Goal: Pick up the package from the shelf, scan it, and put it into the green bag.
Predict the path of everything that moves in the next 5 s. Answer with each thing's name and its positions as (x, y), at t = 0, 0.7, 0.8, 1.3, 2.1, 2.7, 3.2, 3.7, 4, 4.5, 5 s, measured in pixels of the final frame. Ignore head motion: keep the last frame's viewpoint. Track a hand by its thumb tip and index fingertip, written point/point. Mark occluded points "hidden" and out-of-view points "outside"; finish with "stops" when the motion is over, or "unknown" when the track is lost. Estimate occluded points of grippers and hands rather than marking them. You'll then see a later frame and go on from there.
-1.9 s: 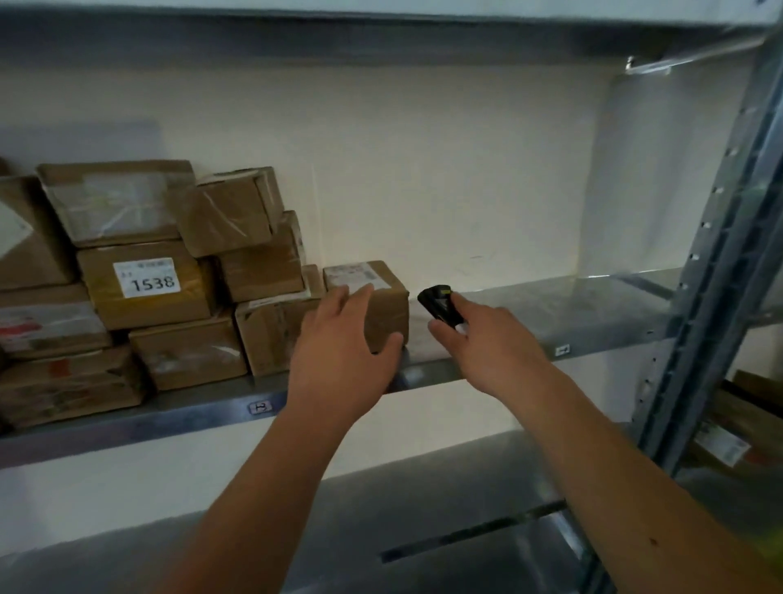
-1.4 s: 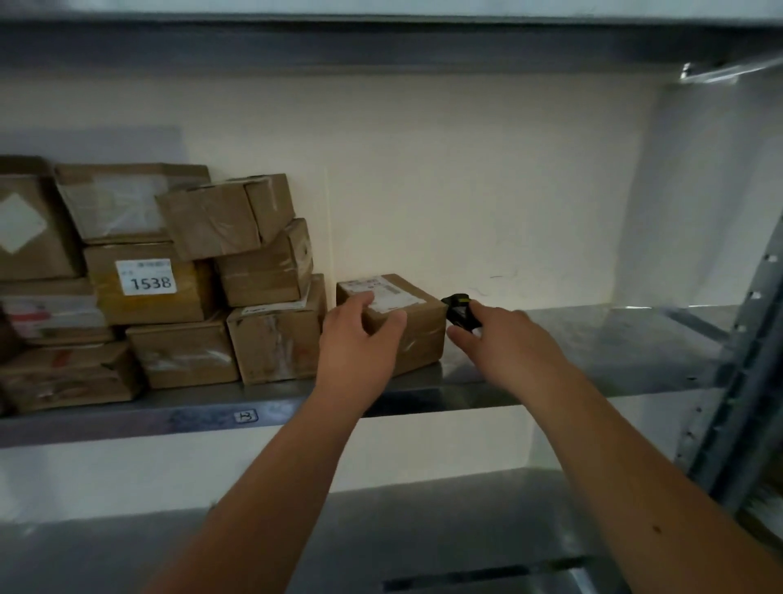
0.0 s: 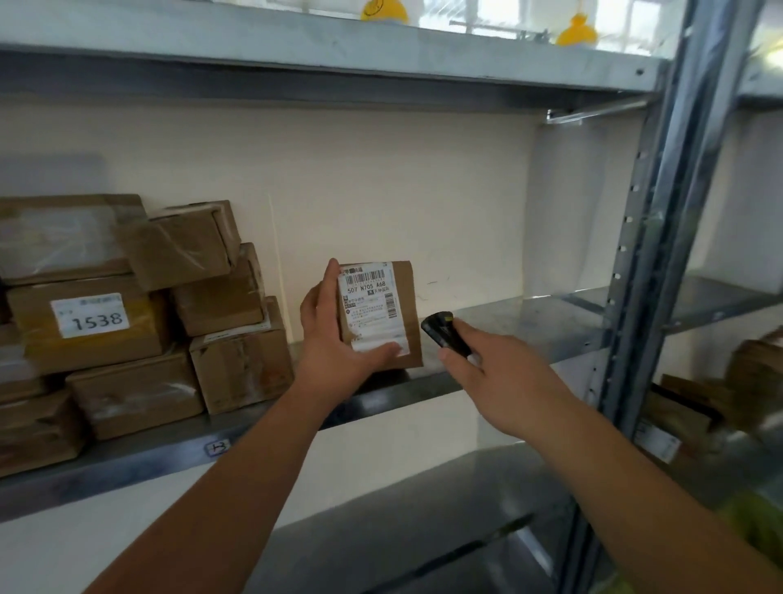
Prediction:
black handheld barcode scanner: (447, 333) (451, 442) (457, 457) (471, 478) (548, 501) outside outside outside outside outside outside
small cardboard box with white label: (379, 315) (380, 323) (383, 322) (382, 325) (448, 400) outside outside outside outside outside outside
left hand: (403, 352)/(334, 262) (401, 370)/(346, 275) (400, 369)/(345, 276) (404, 373)/(348, 278) (472, 463)/(413, 337) outside/(654, 512) outside outside outside outside outside
right hand: (443, 344)/(446, 317) (446, 459)/(460, 401) (449, 475)/(468, 413) (466, 503)/(481, 439) (545, 525)/(562, 455) outside outside outside outside outside outside

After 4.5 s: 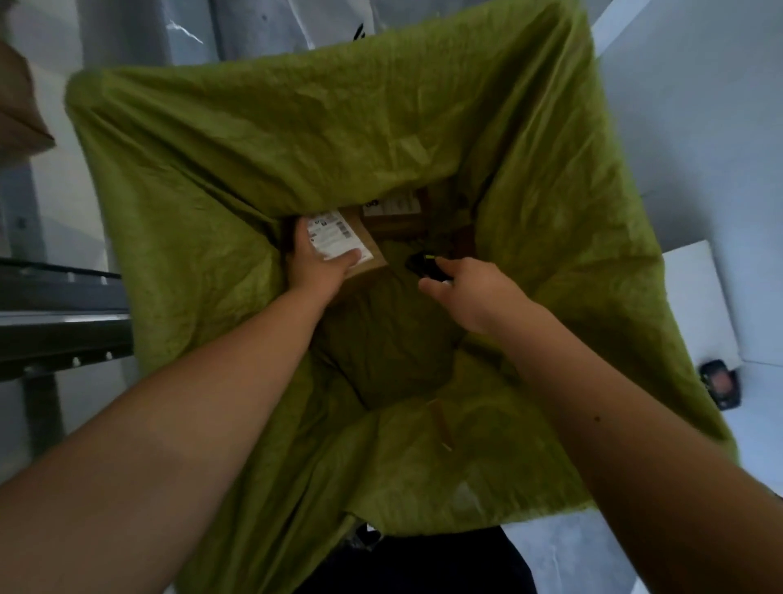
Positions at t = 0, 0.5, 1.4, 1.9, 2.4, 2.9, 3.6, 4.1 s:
black handheld barcode scanner: (427, 266) (411, 269) (409, 266) (406, 270) (405, 272) (421, 287) (416, 323) outside
small cardboard box with white label: (341, 242) (349, 259) (350, 246) (347, 240) (345, 241) (334, 235) stops
left hand: (359, 255)/(310, 216) (368, 286)/(323, 213) (357, 279)/(337, 208) (354, 264)/(336, 208) (347, 272)/(344, 211) (358, 292)/(349, 231) (382, 384)/(312, 320) outside
right hand: (422, 277)/(441, 255) (406, 279)/(425, 257) (405, 276)/(423, 256) (403, 277)/(420, 258) (401, 281)/(419, 260) (420, 302)/(435, 271) (417, 352)/(416, 288) outside

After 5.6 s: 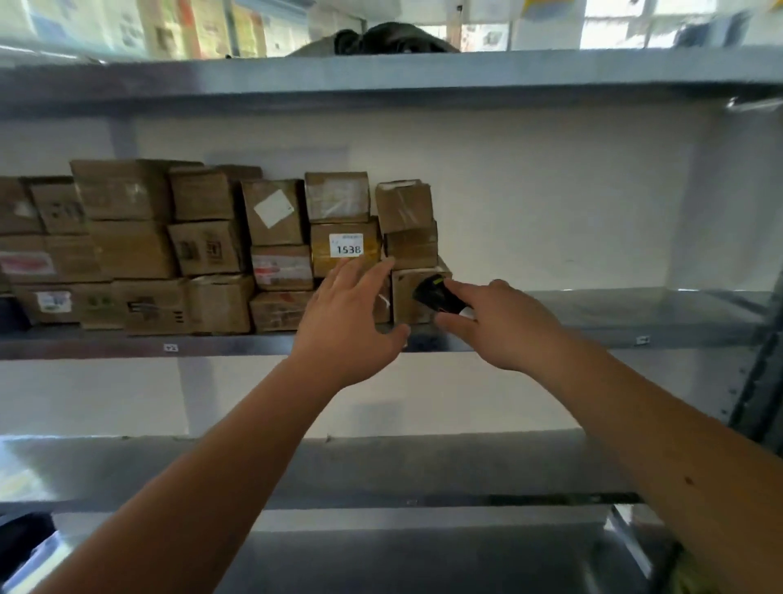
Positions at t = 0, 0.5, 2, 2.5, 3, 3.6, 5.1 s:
black handheld barcode scanner: (438, 295) (454, 213) (447, 287) (447, 405) (429, 571) outside outside
long cardboard box with yellow-marked label: (404, 206) (416, 198) (371, 250) (331, 382) (318, 431) (308, 455) outside
left hand: (407, 322)/(385, 251) (423, 215)/(401, 167) (396, 308)/(328, 203) (378, 427)/(304, 318) (363, 464)/(297, 380) (348, 485)/(284, 400) outside
right hand: (436, 310)/(443, 276) (455, 226)/(456, 202) (437, 302)/(439, 268) (441, 425)/(442, 376) outside/(423, 517) outside/(434, 552) outside

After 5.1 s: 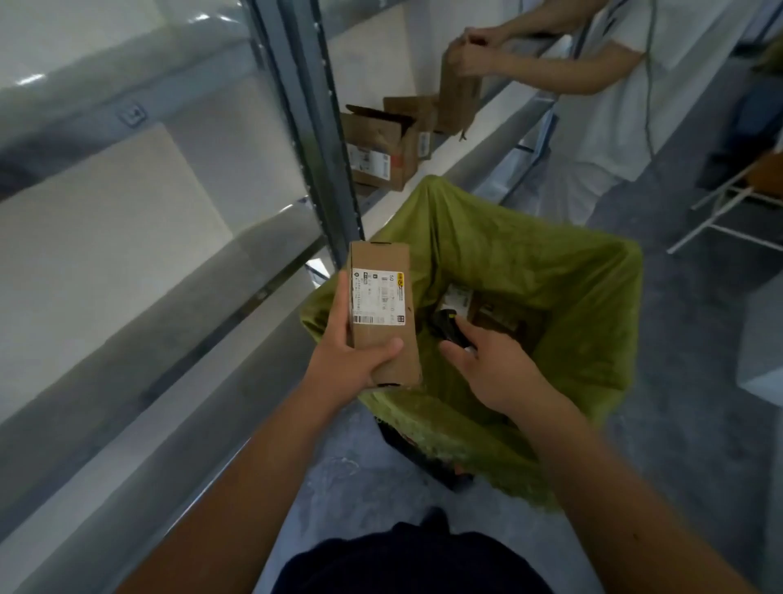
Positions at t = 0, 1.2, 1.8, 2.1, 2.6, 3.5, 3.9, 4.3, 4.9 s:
black handheld barcode scanner: (450, 327) (470, 331) (472, 349) (472, 357) (468, 359) (461, 359) (459, 364) (459, 368) (457, 374)
long cardboard box with yellow-marked label: (383, 312) (424, 325) (436, 344) (431, 338) (426, 336) (416, 324) (418, 318) (413, 322) (411, 323)
left hand: (402, 342)/(342, 268) (428, 327)/(412, 308) (439, 364)/(423, 340) (430, 361)/(425, 331) (432, 366)/(423, 336) (419, 337)/(402, 316) (416, 349)/(416, 339) (414, 358)/(410, 350) (418, 363)/(427, 348)
right hand: (443, 339)/(460, 311) (463, 328)/(482, 332) (466, 347)/(482, 352) (465, 355)/(483, 360) (461, 355)/(477, 361) (454, 356)/(470, 361) (452, 361)/(467, 368) (452, 363)/(467, 371) (452, 378)/(465, 375)

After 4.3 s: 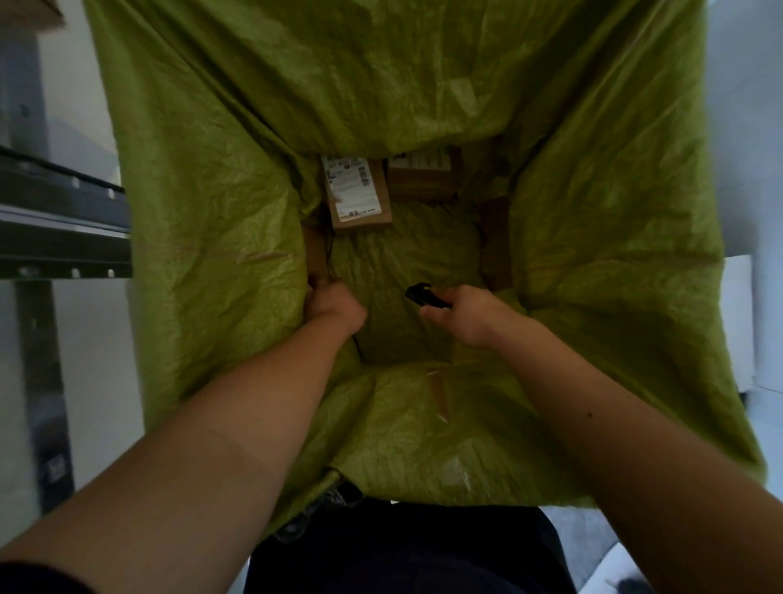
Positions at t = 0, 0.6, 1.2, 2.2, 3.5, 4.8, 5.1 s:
black handheld barcode scanner: (427, 296) (430, 306) (459, 296) outside hidden hidden hidden
left hand: (354, 305)/(337, 290) (367, 314)/(357, 276) (398, 311)/(364, 245) unknown
right hand: (421, 305)/(434, 285) (432, 323)/(437, 295) (456, 318)/(471, 263) outside unknown

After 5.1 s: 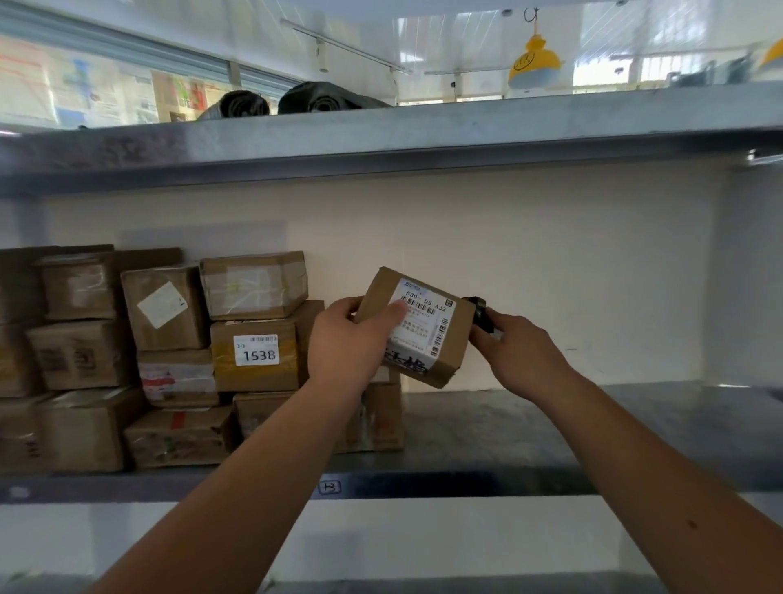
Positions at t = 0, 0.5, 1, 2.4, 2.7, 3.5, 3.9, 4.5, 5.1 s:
black handheld barcode scanner: (481, 315) (507, 316) (488, 316) (340, 440) (285, 465) outside outside outside hidden
cardboard box with blue-logo label: (415, 326) (449, 343) (420, 352) (129, 533) (82, 562) (118, 528) (150, 540) outside outside
left hand: (398, 298)/(379, 300) (436, 340)/(408, 267) (436, 407)/(384, 300) outside/(92, 418) outside/(23, 465) outside/(71, 475) outside/(106, 489) outside unknown
right hand: (471, 320)/(472, 332) (502, 320)/(500, 328) (484, 320)/(482, 326) (318, 461)/(332, 420) (257, 488)/(281, 424) outside outside outside unknown

